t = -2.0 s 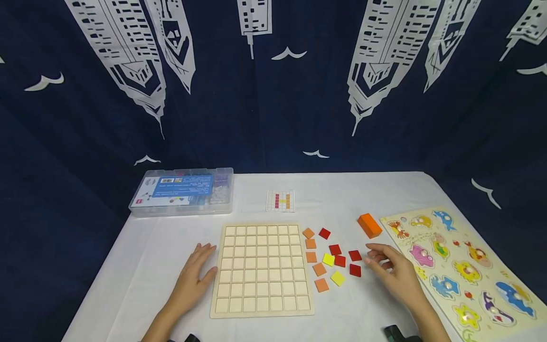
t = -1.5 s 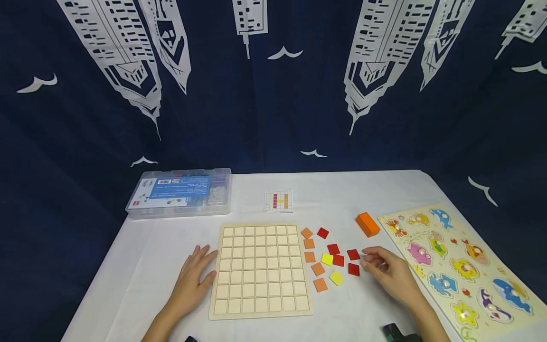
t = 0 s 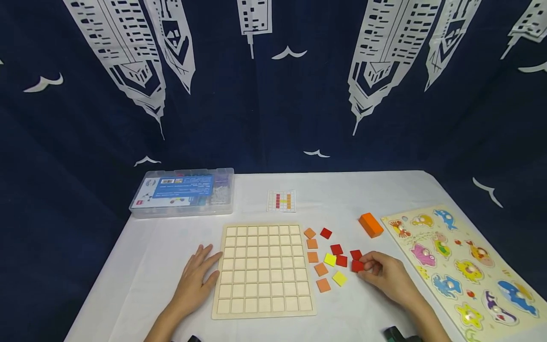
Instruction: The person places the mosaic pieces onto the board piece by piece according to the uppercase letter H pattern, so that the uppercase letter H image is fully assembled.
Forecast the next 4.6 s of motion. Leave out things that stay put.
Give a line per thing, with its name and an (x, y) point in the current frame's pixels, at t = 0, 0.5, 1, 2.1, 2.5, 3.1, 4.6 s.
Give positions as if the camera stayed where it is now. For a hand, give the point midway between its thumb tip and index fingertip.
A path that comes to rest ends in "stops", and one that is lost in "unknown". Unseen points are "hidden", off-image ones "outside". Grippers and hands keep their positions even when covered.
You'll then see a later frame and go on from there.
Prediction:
red square mosaic tile: (358, 266) (333, 242) (284, 227) (253, 240) stops
right hand: (364, 268) (341, 245) (292, 230) (260, 242) (260, 242) (263, 236) (351, 250)

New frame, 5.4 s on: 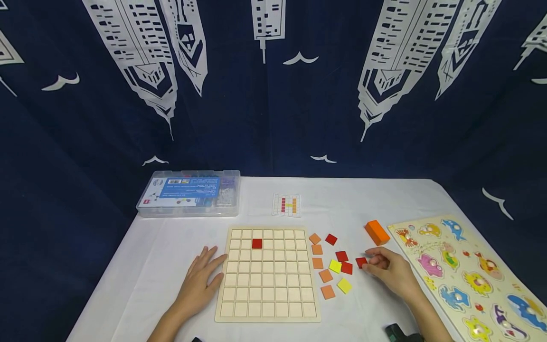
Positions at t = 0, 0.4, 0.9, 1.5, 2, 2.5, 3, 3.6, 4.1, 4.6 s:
red square mosaic tile: (362, 262) (362, 262) (361, 262) (362, 261) (359, 253) (323, 240) (277, 241) (258, 250) stops
right hand: (370, 260) (369, 261) (369, 262) (370, 263) (366, 255) (331, 243) (285, 243) (265, 252) stops

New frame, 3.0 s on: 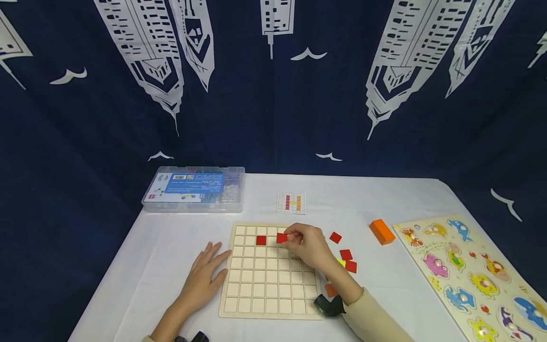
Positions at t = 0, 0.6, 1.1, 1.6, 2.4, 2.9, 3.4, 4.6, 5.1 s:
red square mosaic tile: (282, 238) (262, 247) stops
right hand: (290, 241) (270, 249) (269, 252) (270, 252) (316, 248) (344, 251) (355, 256) (359, 265) (359, 268)

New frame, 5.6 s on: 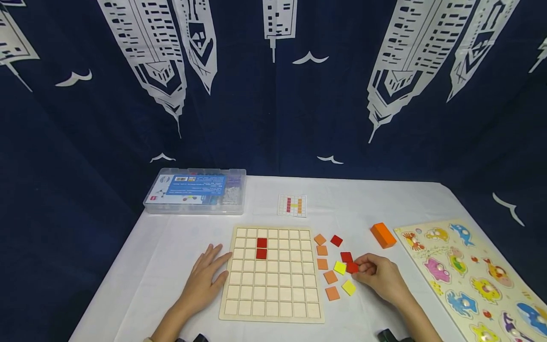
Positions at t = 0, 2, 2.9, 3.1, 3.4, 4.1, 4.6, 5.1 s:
red square mosaic tile: (353, 268) (261, 266) stops
right hand: (360, 270) (270, 266) (305, 253) (320, 251) (344, 248) (356, 251) (357, 253) (355, 256)

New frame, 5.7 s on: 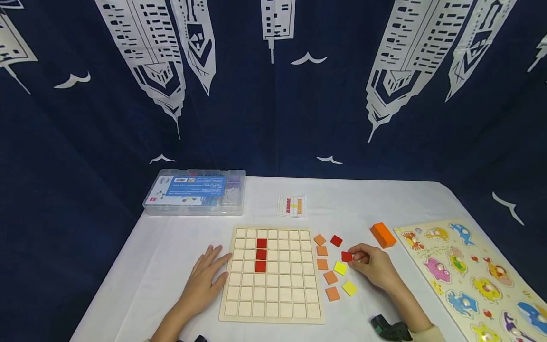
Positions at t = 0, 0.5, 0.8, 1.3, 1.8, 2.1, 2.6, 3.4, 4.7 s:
red square mosaic tile: (347, 256) (344, 252) (328, 247) (284, 258) (262, 274) (261, 278) stops
right hand: (355, 258) (353, 255) (336, 251) (294, 262) (270, 276) (269, 280) (269, 280) (280, 270) (344, 236)

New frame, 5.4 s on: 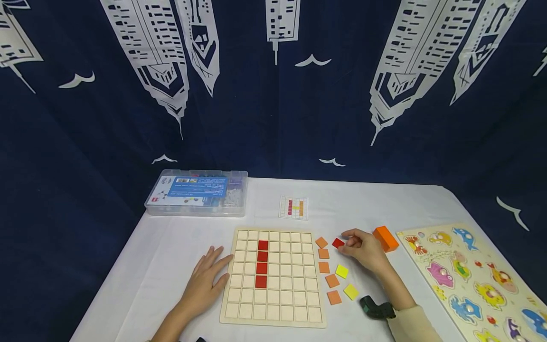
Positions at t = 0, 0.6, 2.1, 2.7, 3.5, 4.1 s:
red square mosaic tile: (338, 243) (338, 244) (316, 257) (271, 287) (260, 296) (260, 297)
right hand: (347, 242) (346, 244) (324, 261) (281, 290) (270, 298) (269, 299)

